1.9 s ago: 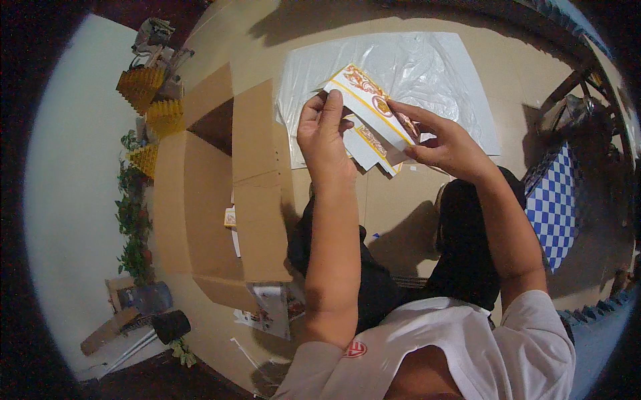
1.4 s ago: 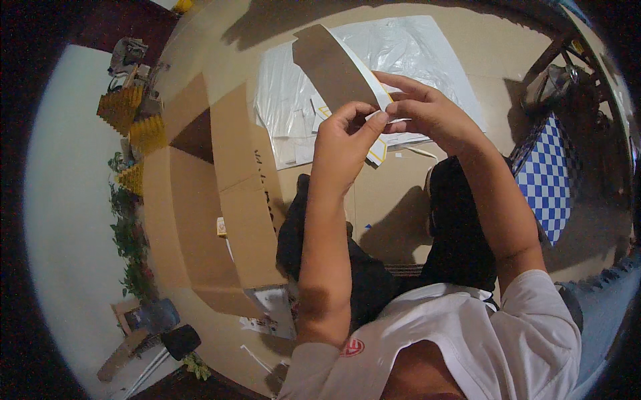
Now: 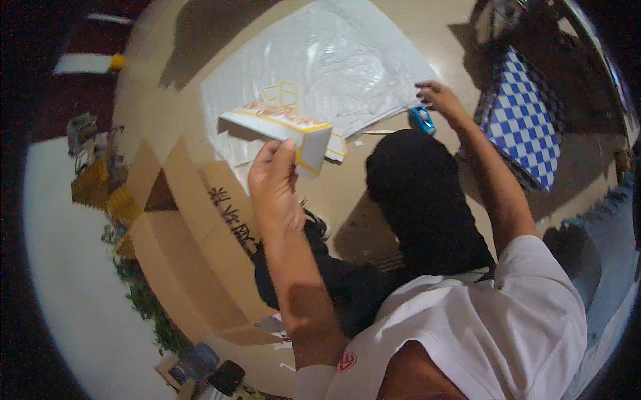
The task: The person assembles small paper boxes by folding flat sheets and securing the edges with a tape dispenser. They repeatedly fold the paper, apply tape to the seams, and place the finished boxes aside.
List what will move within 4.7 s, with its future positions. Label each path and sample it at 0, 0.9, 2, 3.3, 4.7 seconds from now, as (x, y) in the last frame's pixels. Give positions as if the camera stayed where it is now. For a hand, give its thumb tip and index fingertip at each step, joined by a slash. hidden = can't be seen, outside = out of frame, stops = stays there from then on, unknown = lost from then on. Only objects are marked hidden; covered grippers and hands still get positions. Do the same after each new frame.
white paper box with yellow trim and orange pattern: (280, 130) (323, 114) (280, 123) (195, 151) (289, 141)
left hand: (288, 141)/(288, 139) (325, 133)/(322, 134) (313, 130)/(314, 135) (291, 147)/(279, 139) (351, 197)/(347, 165)
right hand: (421, 94)/(416, 87) (425, 130)/(428, 131) (407, 130)/(408, 131) (293, 133)/(278, 109) (281, 160)/(255, 86)

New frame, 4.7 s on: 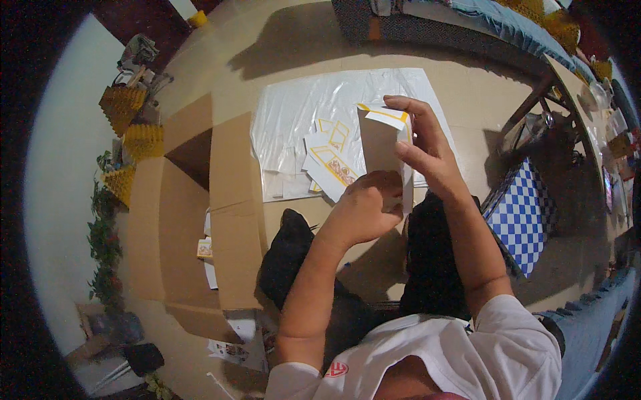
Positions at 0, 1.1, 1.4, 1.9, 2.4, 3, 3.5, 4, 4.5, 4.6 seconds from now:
white paper box with yellow trim and orange pattern: (387, 148) (377, 195) (380, 186) (381, 194) (400, 172) (396, 182) (373, 180) (386, 180) stops
left hand: (398, 209)/(403, 187) (375, 172)/(374, 170) (373, 170)/(368, 166) (381, 175)/(374, 161) (389, 170)/(385, 165) (398, 177)/(394, 170) (374, 152)/(370, 151) (385, 149)/(387, 151) stops
right hand: (396, 148)/(395, 103) (385, 162)/(382, 159) (384, 160)/(380, 163) (389, 171)/(376, 152) (400, 140)/(391, 125) (392, 166)/(374, 145) (388, 161)/(373, 141) (396, 148)/(382, 130) stops

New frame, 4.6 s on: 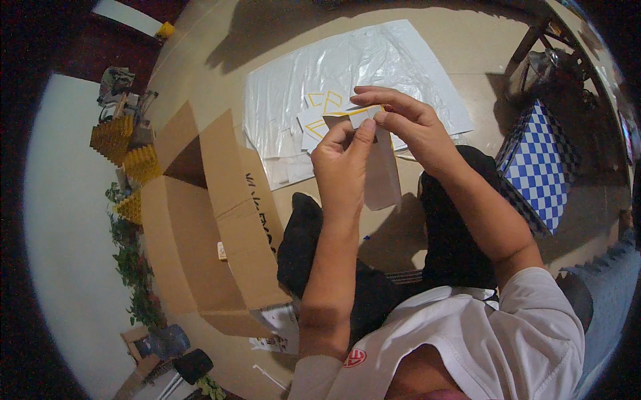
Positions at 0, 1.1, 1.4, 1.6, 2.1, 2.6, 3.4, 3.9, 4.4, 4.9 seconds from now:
white paper box with yellow trim and orange pattern: (378, 153) (384, 154) (387, 151) (387, 153) (382, 153) (371, 129) (343, 145) (336, 162) (379, 147) (380, 162)
left hand: (370, 123)/(371, 123) (372, 137)/(367, 135) (377, 135)/(371, 135) (376, 137)/(369, 136) (372, 136)/(369, 135) (378, 130)/(375, 130) (383, 153)/(377, 156) (383, 160)/(383, 152) (381, 155)/(383, 144) (381, 141)/(385, 136)
right hand: (382, 118)/(360, 102) (452, 167)/(452, 165) (452, 168)/(452, 169) (454, 169)/(453, 172) (446, 184)/(446, 185) (437, 120)/(432, 100) (397, 148)/(348, 115) (404, 148)/(356, 115) (387, 130)/(366, 96) (386, 120)/(365, 116)

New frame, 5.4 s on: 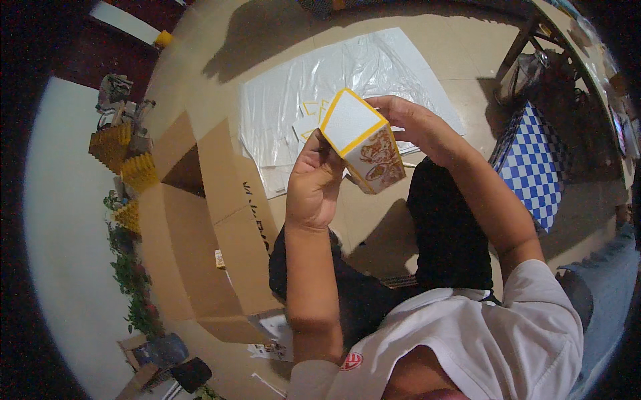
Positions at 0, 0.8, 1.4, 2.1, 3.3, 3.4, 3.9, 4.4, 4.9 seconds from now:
white paper box with yellow trim and orange pattern: (363, 140) (356, 142) (417, 177) (425, 176) (421, 158) (420, 168) (429, 158) (410, 174) (425, 162)
left hand: (340, 160)/(337, 121) (335, 141)/(332, 122) (418, 166)/(409, 142) (431, 170)/(410, 135) (372, 159)/(375, 162) (345, 156)/(357, 162) (316, 126)/(324, 107) (403, 159)/(400, 156) (411, 160)/(395, 128)
right hand: (393, 101)/(366, 107) (382, 129)/(374, 115) (434, 158)/(427, 146) (440, 165)/(440, 150) (473, 141)/(457, 125) (476, 145)/(456, 136) (441, 145)/(440, 142) (418, 161)/(408, 143) (433, 159)/(428, 140)

